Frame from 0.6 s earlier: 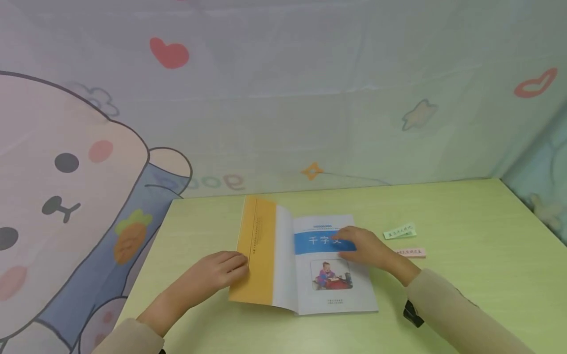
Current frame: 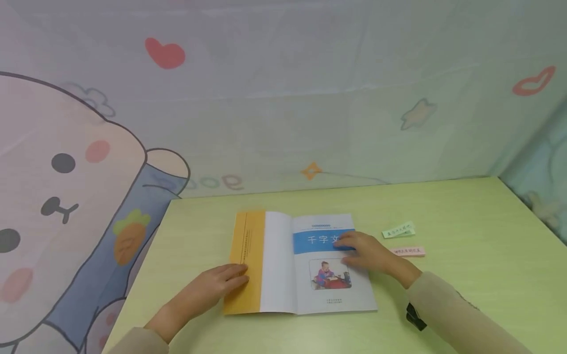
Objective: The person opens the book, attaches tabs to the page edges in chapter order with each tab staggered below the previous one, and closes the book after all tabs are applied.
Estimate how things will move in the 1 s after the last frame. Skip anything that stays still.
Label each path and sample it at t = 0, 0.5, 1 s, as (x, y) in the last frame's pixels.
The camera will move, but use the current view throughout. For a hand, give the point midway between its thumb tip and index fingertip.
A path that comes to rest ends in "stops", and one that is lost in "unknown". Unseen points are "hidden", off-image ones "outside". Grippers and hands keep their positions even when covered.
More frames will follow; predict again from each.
left hand: (241, 275) (258, 279) unknown

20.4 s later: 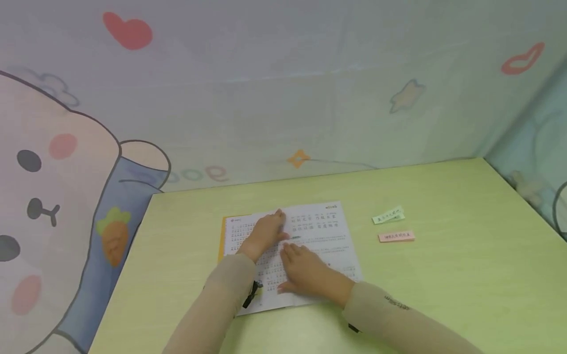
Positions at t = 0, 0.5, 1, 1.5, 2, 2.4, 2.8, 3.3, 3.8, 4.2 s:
right hand: (277, 264) (279, 269) (284, 288) (287, 300) (284, 276) (279, 255) (279, 278) (278, 283) stops

